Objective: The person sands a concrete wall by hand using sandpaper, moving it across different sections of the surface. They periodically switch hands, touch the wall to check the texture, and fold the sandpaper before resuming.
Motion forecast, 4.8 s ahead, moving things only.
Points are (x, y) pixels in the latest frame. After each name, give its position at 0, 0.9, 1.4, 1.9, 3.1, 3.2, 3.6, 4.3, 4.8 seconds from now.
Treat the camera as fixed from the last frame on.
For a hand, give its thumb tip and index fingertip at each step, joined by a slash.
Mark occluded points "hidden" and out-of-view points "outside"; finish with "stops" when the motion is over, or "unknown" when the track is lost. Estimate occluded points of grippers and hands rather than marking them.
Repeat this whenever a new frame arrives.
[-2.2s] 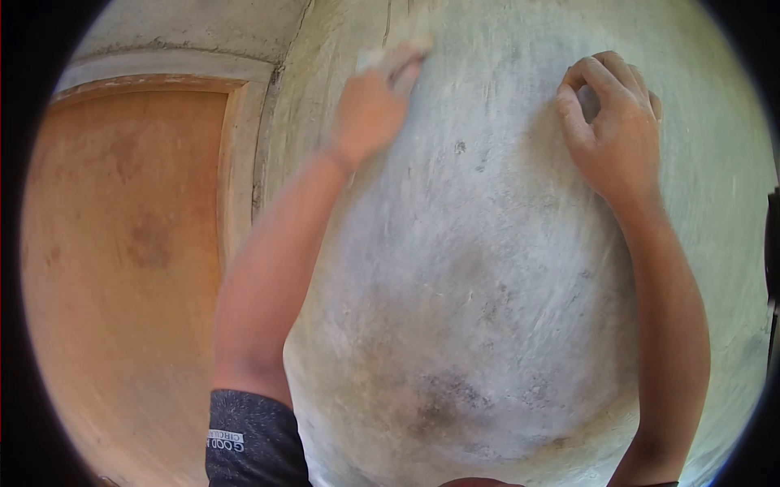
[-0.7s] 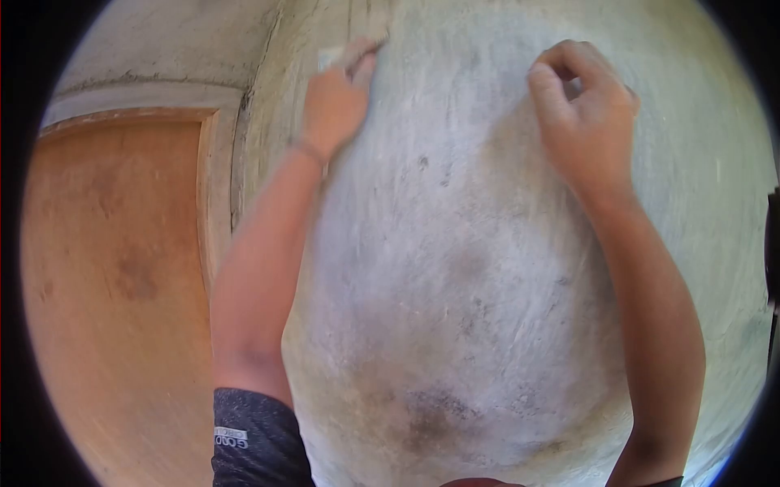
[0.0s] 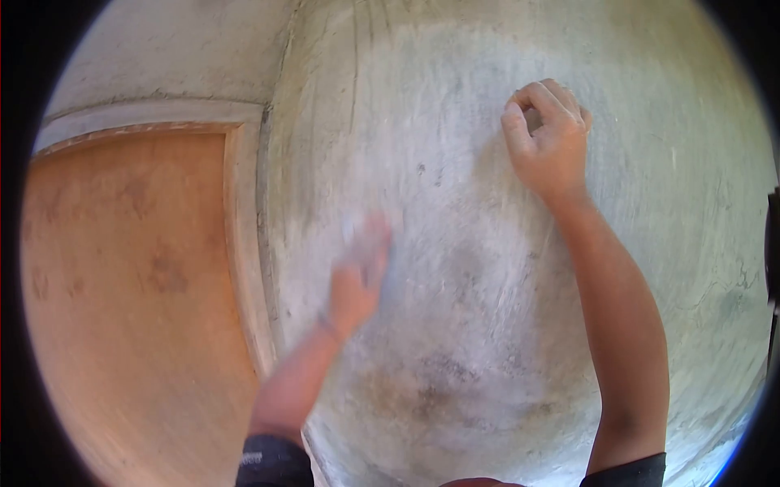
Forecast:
folded reddish-brown sandpaper with pale backing: (369, 228) (351, 452) (418, 419) (613, 216) (569, 69) (572, 70) (582, 72) (590, 41) (623, 69)
left hand: (383, 259)/(388, 233) (349, 458)/(348, 455) (415, 412)/(422, 419) (504, 248)/(494, 205) (552, 215)/(550, 171) (550, 214)/(547, 170) stops
right hand: (514, 112)/(516, 114) (441, 255)/(437, 232) (423, 471)/(401, 415) (577, 273)/(575, 217) (578, 75)/(581, 65) (573, 46)/(578, 44) (570, 87)/(573, 71) (585, 59)/(591, 52) (604, 79)/(608, 64)

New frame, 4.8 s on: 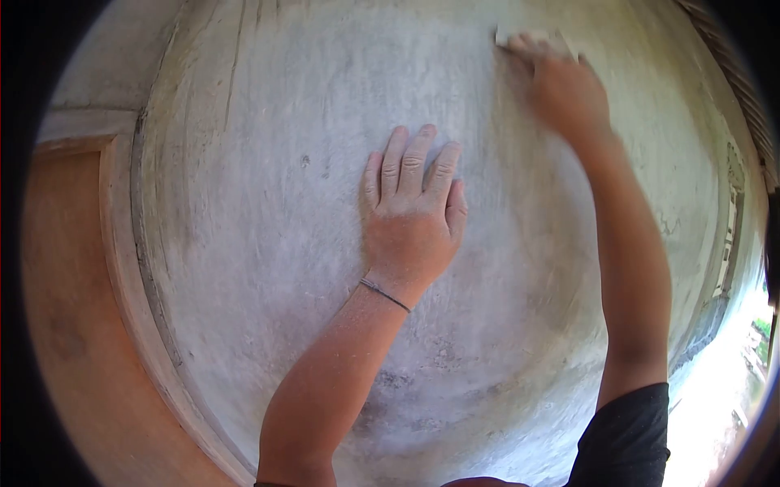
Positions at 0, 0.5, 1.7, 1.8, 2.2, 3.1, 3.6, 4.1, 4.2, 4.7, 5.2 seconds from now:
folded reddish-brown sandpaper with pale backing: (534, 45) (536, 67) (540, 3) (552, 54) (542, 31) (472, 21) (474, 40) (446, 31) outside outside outside
right hand: (513, 54)/(516, 41) (522, 75)/(518, 59) (529, 27)/(527, 19) (536, 57)/(533, 42) (531, 38)/(532, 31) (463, 35)/(467, 24) (449, 43)/(454, 37) (430, 45)/(429, 35) (426, 16)/(427, 12) outside outside

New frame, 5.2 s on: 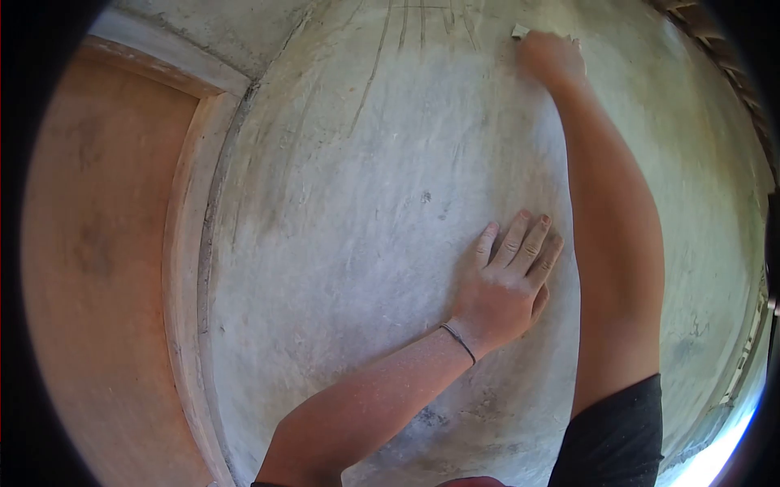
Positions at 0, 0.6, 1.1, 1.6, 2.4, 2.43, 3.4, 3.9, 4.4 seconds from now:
folded reddish-brown sandpaper with pale backing: (536, 37) (533, 88) (521, 88) (386, 201) (318, 475) (320, 477) (384, 444) (349, 417) (263, 355)
left hand: (536, 278)/(555, 242) (536, 285)/(550, 251) (535, 296)/(551, 258) (290, 485)/(291, 475) outside/(306, 479) outside/(315, 476) (385, 459)/(384, 436) (364, 437)/(351, 412) (282, 379)/(264, 356)
right hand: (524, 57)/(528, 59) (524, 96)/(517, 88) (506, 95)/(505, 87) (391, 242)/(363, 221) (337, 472)/(325, 467) (338, 474)/(327, 469) (531, 460)/(536, 443) stops

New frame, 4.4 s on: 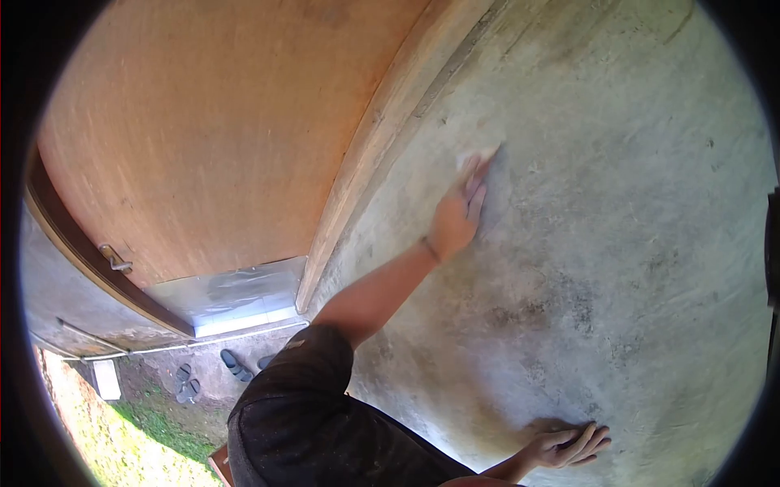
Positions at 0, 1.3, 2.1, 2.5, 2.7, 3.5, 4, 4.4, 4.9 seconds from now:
folded reddish-brown sandpaper with pale backing: (481, 163) (462, 116) (542, 133) (542, 120) (565, 46) (604, 117) (602, 103) (595, 112) (637, 116)
left hand: (484, 196)/(480, 165) (471, 150)/(457, 123) (553, 158)/(546, 122) (553, 139)/(543, 102) (574, 80)/(559, 55) (601, 135)/(607, 105) (605, 120)/(606, 95) (600, 127)/(600, 100) (645, 125)/(641, 94)
right hand: (580, 432)/(598, 425) (578, 418)/(601, 421) (678, 243)/(676, 223) (676, 237)/(676, 220) (675, 234)/(675, 218) (672, 241)/(673, 230) (677, 236)/(679, 228) (675, 233)/(677, 219) (680, 232)/(681, 232)

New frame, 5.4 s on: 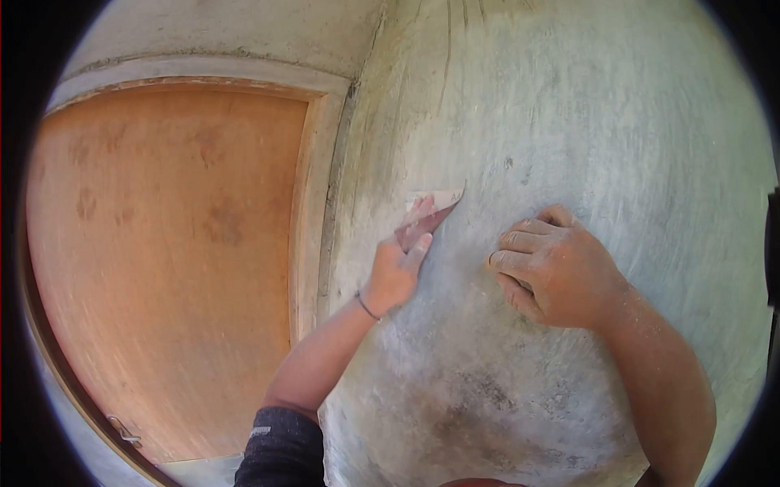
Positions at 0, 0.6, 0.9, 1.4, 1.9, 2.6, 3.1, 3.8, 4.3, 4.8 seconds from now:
folded reddish-brown sandpaper with pale backing: (433, 209) (439, 114) (432, 155) (434, 160) (433, 144) (459, 22) (353, 437) (322, 467) (305, 471) outside
left hand: (431, 221)/(437, 192) (442, 130)/(436, 116) (439, 168)/(437, 141) (443, 162)/(437, 138) (443, 142)/(436, 122) (469, 45)/(448, 45) (352, 444)/(363, 430) (324, 472)/(317, 480) (306, 472)/(305, 483) outside
right hand: (507, 276)/(511, 273) (505, 276)/(510, 272) (505, 288)/(505, 279) (508, 303)/(505, 290) (497, 295)/(500, 286) (495, 279)/(492, 267) (535, 318)/(535, 300) (551, 448)/(556, 431) (539, 439)/(560, 424) (543, 418)/(572, 411)

